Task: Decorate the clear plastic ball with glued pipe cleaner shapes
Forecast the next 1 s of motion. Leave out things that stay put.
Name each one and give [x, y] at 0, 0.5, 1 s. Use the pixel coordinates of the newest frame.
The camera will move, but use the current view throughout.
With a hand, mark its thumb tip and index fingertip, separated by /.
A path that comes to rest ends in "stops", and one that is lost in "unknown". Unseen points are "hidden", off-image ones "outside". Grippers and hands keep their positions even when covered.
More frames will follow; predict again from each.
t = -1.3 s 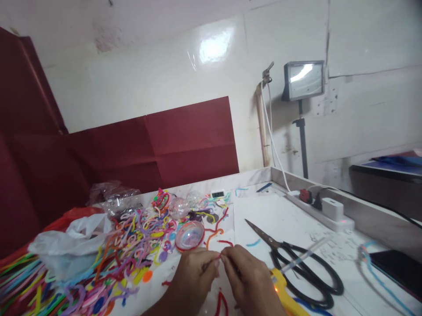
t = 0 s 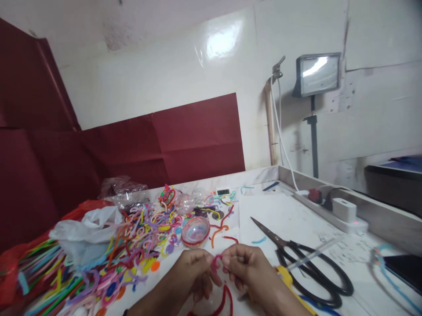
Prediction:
left hand: [218, 253]/[216, 275] [220, 270]/[213, 280] [208, 260]/[208, 279]
right hand: [218, 256]/[223, 265] [215, 266]/[222, 274] [218, 259]/[213, 277]

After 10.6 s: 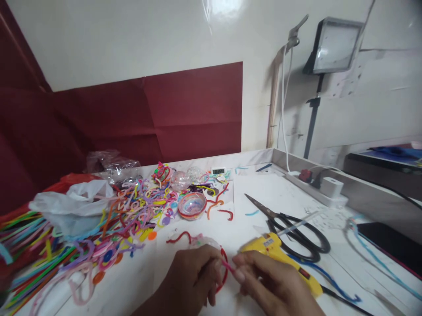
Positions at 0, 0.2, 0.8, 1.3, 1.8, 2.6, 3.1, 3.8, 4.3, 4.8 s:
short pink pipe cleaner piece: [227, 265] [212, 261] [205, 254] [207, 257] [207, 260] [207, 261] [206, 261] [205, 261] [207, 260] [208, 261]
left hand: [220, 261]/[218, 282] [209, 260]/[208, 280] [200, 271]/[201, 262] [200, 271]/[204, 270] [199, 269]/[200, 278] [198, 268]/[202, 277] [195, 264]/[201, 276] [196, 265]/[201, 273] stops
right hand: [232, 267]/[230, 281] [218, 266]/[217, 278] [219, 261]/[217, 268] [218, 265]/[218, 273] [218, 267]/[218, 274] [214, 264]/[221, 277] [215, 262]/[218, 272] [214, 263]/[217, 269] [215, 260]/[215, 272] [213, 263]/[218, 269]

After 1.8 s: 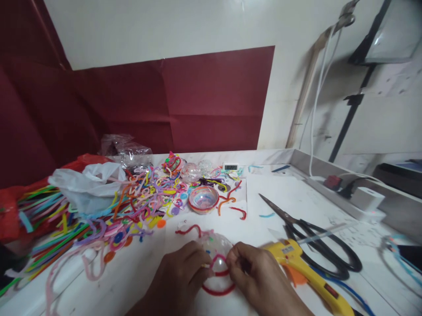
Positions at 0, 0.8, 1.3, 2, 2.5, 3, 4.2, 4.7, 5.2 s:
left hand: [211, 265]/[210, 273] [209, 263]/[213, 273] [206, 258]/[212, 272] [210, 261]/[213, 269] stops

